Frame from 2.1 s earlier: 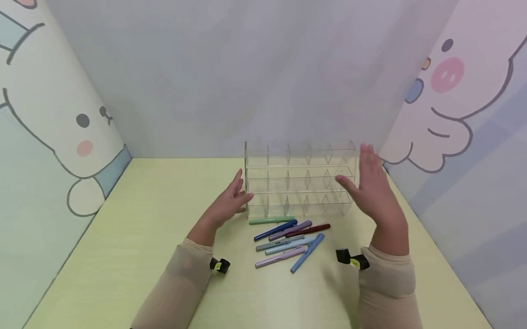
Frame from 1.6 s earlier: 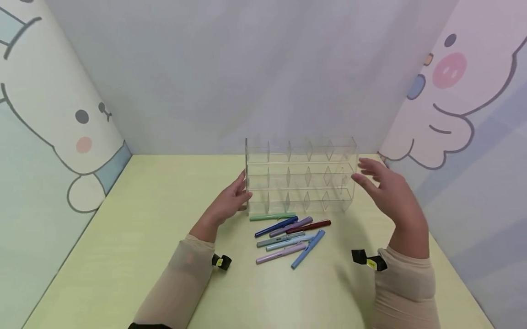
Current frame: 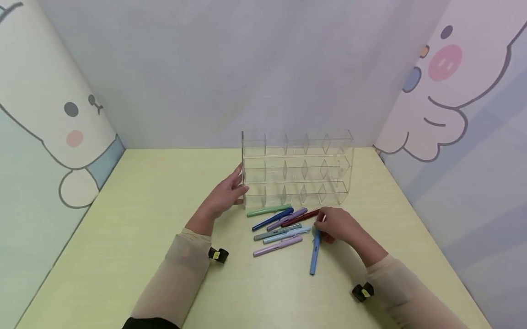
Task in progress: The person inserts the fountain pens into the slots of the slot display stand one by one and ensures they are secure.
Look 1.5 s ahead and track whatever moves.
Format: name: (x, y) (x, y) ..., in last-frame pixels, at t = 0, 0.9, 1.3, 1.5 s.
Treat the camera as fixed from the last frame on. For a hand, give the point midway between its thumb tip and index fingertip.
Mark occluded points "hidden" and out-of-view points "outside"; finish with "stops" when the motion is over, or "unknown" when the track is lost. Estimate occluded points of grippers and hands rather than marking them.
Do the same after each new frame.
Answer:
medium blue fountain pen: (315, 251) (326, 197) (327, 168) (326, 157)
right hand: (319, 227) (337, 178) (344, 146) (344, 136)

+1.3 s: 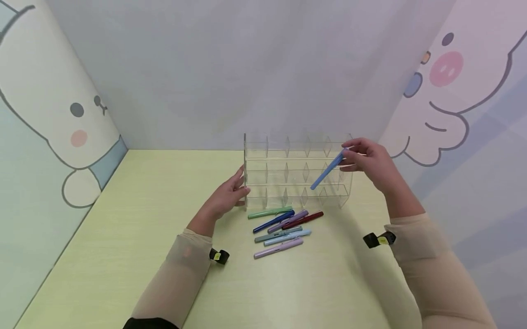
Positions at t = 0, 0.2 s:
medium blue fountain pen: (329, 170) (328, 159)

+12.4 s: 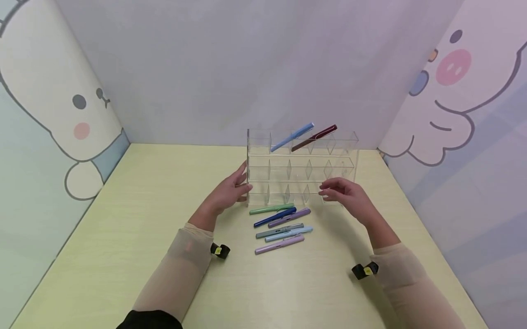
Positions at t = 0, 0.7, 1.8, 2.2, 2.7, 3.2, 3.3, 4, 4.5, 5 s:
pale sky-blue fountain pen: (289, 234) (289, 234) (290, 231) (300, 223) (312, 212) (324, 196) (327, 191) (342, 157) (357, 132) (361, 121)
right hand: (325, 190) (310, 225) (310, 229) (316, 218) (326, 202) (340, 181) (343, 177) (362, 142) (383, 114) (387, 105)

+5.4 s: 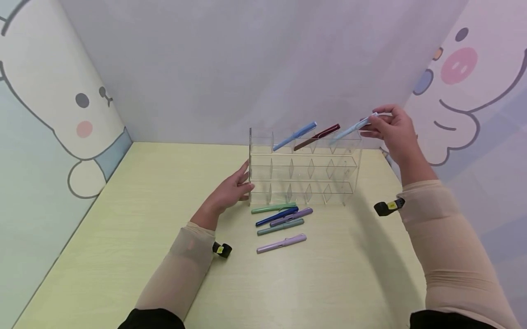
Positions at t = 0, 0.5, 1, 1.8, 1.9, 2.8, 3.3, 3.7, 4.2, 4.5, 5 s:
pale sky-blue fountain pen: (354, 128) (339, 136) stops
right hand: (376, 112) (361, 122) (359, 124) (379, 117) (378, 122) (341, 172) (326, 195) (314, 217) (300, 237) (298, 243) (299, 239)

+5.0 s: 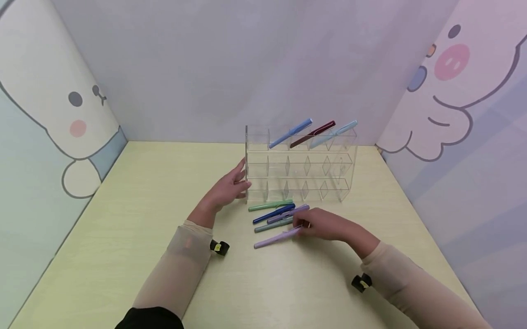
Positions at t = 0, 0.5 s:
light lilac fountain pen: (278, 238) (292, 223)
right hand: (296, 236) (305, 210)

